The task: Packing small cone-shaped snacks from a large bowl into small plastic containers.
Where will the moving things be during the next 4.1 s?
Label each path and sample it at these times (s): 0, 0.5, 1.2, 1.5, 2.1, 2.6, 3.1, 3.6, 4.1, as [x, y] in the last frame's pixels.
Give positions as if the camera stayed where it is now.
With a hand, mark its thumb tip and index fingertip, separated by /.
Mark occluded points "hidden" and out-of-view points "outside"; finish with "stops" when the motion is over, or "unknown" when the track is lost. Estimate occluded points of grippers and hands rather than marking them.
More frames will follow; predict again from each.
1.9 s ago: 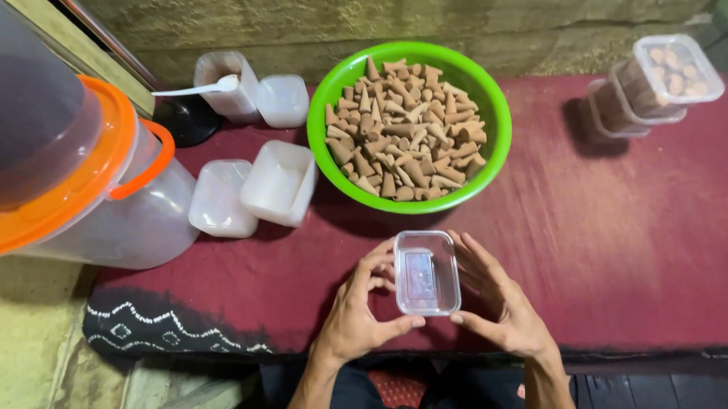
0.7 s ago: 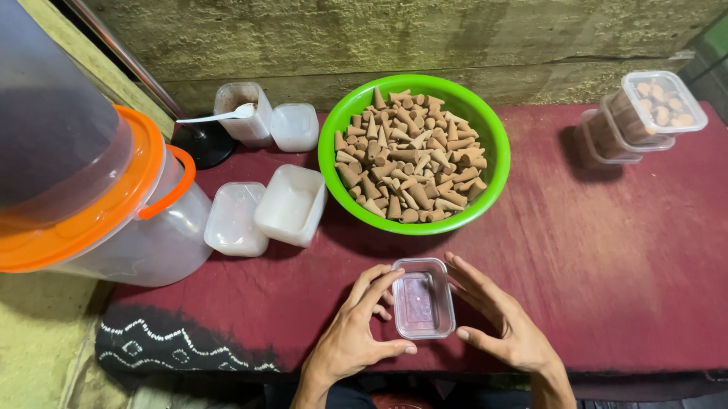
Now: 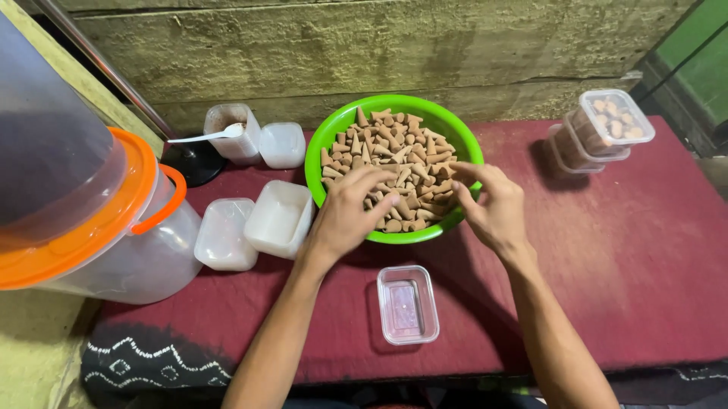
left hand: [396, 197]/[398, 177] [392, 174]/[394, 162] [399, 154]/[397, 143] [402, 165]/[399, 154] [392, 159]/[397, 135] [394, 162]/[399, 142] [394, 163]/[397, 147] [391, 147]/[389, 128] [396, 161]/[398, 146]
right hand: [457, 186]/[454, 166] [432, 162]/[427, 145] [444, 154]/[434, 135] [440, 157]/[432, 137] [441, 158]/[432, 139] [439, 162]/[431, 139] [435, 162]/[426, 143] [426, 164]/[426, 143] [424, 162]/[422, 143]

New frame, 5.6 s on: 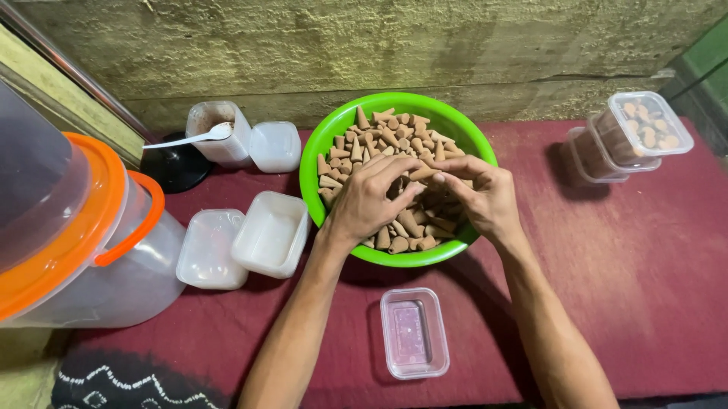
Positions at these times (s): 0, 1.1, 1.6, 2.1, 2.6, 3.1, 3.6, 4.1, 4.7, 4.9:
brown cone-shaped snack: [423, 173] [432, 278] hidden hidden hidden hidden hidden hidden [397, 313] [397, 313]
left hand: [419, 185]/[424, 165] [423, 293]/[422, 281] [390, 303]/[391, 294] [387, 303]/[390, 297] [386, 305]/[388, 298] [385, 304]/[386, 297] [392, 306]/[391, 298] [392, 307]/[391, 300] [338, 207]/[343, 200] [329, 165]/[329, 158]
right hand: [437, 175]/[434, 161] [447, 275]/[445, 263] [412, 318]/[408, 312] [405, 313]/[401, 308] [402, 315]/[396, 307] [405, 315]/[403, 307] [412, 313]/[414, 312] [425, 319]/[420, 318] [397, 236]/[394, 230] [370, 191]/[366, 182]

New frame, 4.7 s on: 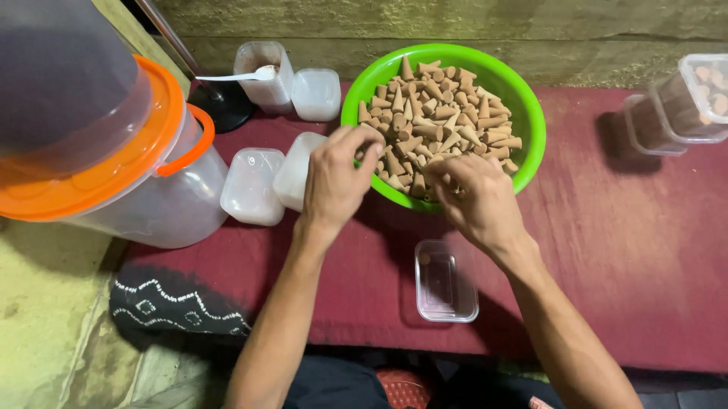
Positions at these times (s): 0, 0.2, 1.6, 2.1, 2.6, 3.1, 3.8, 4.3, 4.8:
brown cone-shaped snack: hidden hidden [447, 217] [455, 255] [432, 257] [432, 254] stops
left hand: [378, 149]/[384, 142] [369, 112]/[370, 105] [447, 219]/[444, 211] [423, 243]/[423, 233] [423, 253]/[428, 243] [423, 253]/[427, 249] [422, 253]/[425, 250] [421, 252]/[426, 247] [424, 187]/[429, 176]
right hand: [433, 184]/[430, 177] [409, 139]/[406, 128] [459, 229]/[463, 211] [469, 265]/[467, 250] [453, 270]/[455, 265] [451, 264]/[445, 257] [444, 264]/[448, 266] [450, 263]/[447, 262] [474, 192]/[474, 183]

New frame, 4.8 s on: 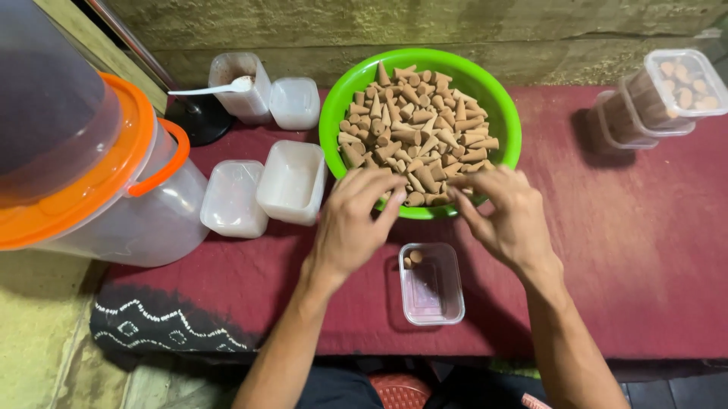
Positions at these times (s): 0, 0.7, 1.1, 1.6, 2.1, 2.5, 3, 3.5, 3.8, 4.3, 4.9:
left hand: [403, 194]/[407, 184] [404, 147]/[411, 137] [390, 163]/[394, 161] [390, 145]/[391, 139] [396, 148]/[396, 145] [396, 149]/[398, 144] [397, 150]/[396, 146] [397, 152]/[396, 150] [397, 152]/[401, 148] [394, 148]/[397, 145] [404, 157]/[405, 150]
right hand: [453, 196]/[452, 188] [422, 161]/[424, 149] [429, 157]/[428, 141] [432, 157]/[430, 143] [430, 156]/[434, 141] [434, 155]/[434, 141] [435, 159]/[439, 143] [436, 154]/[440, 138] [434, 156]/[430, 139] [432, 152]/[430, 137] [438, 169]/[439, 144]

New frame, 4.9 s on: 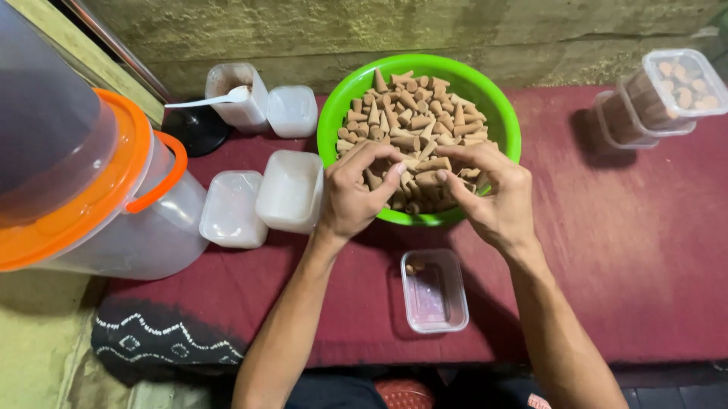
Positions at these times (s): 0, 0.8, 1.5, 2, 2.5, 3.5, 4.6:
pale tan cone-shaped snack: [408, 164] [439, 263] hidden hidden hidden [431, 262] hidden
brown cone-shaped snack: [433, 164] [475, 244] [459, 256] [457, 258] [465, 262] [466, 259] [442, 255]
left hand: [403, 163]/[404, 157] [437, 257]/[437, 252] [436, 262]/[438, 262] [432, 265]/[436, 264] [430, 263]/[435, 259] [421, 257]/[429, 254] [427, 266]/[432, 263]
right hand: [438, 175]/[439, 150] [474, 248]/[477, 228] [455, 264]/[469, 262] [456, 264]/[468, 263] [460, 265]/[470, 254] [464, 267]/[471, 253] [445, 262]/[447, 264]

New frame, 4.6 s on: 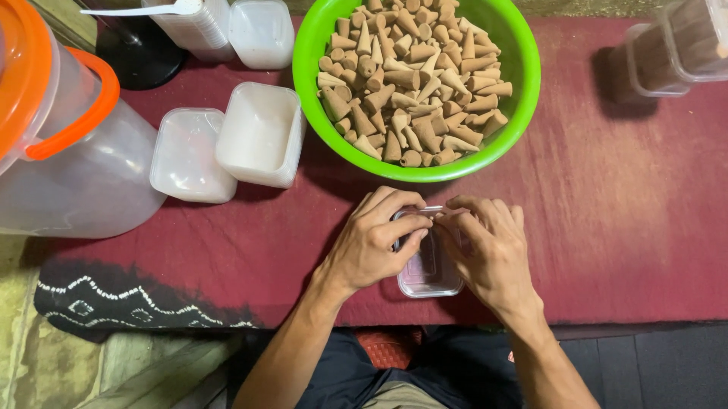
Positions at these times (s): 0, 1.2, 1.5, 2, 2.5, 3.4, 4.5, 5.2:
left hand: [423, 227]/[428, 224] [421, 227]/[427, 223] [421, 226]/[429, 220] [408, 182]/[411, 168] [409, 131]/[396, 135] [387, 140]/[400, 130] [387, 94]/[389, 77] [385, 97]/[384, 78]
right hand: [443, 223]/[445, 225] [445, 230]/[443, 222] [444, 232]/[442, 219] [464, 192]/[460, 179] [422, 143]/[418, 120] [450, 106]/[452, 87] [435, 146]/[417, 131] [414, 135]/[409, 125]

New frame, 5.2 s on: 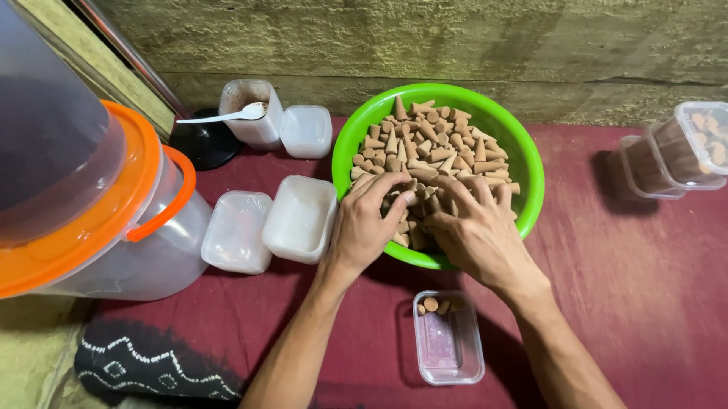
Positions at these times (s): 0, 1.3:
left hand: [410, 194]/[410, 179] [426, 208]/[430, 189]
right hand: [434, 225]/[429, 217] [459, 203]/[453, 189]

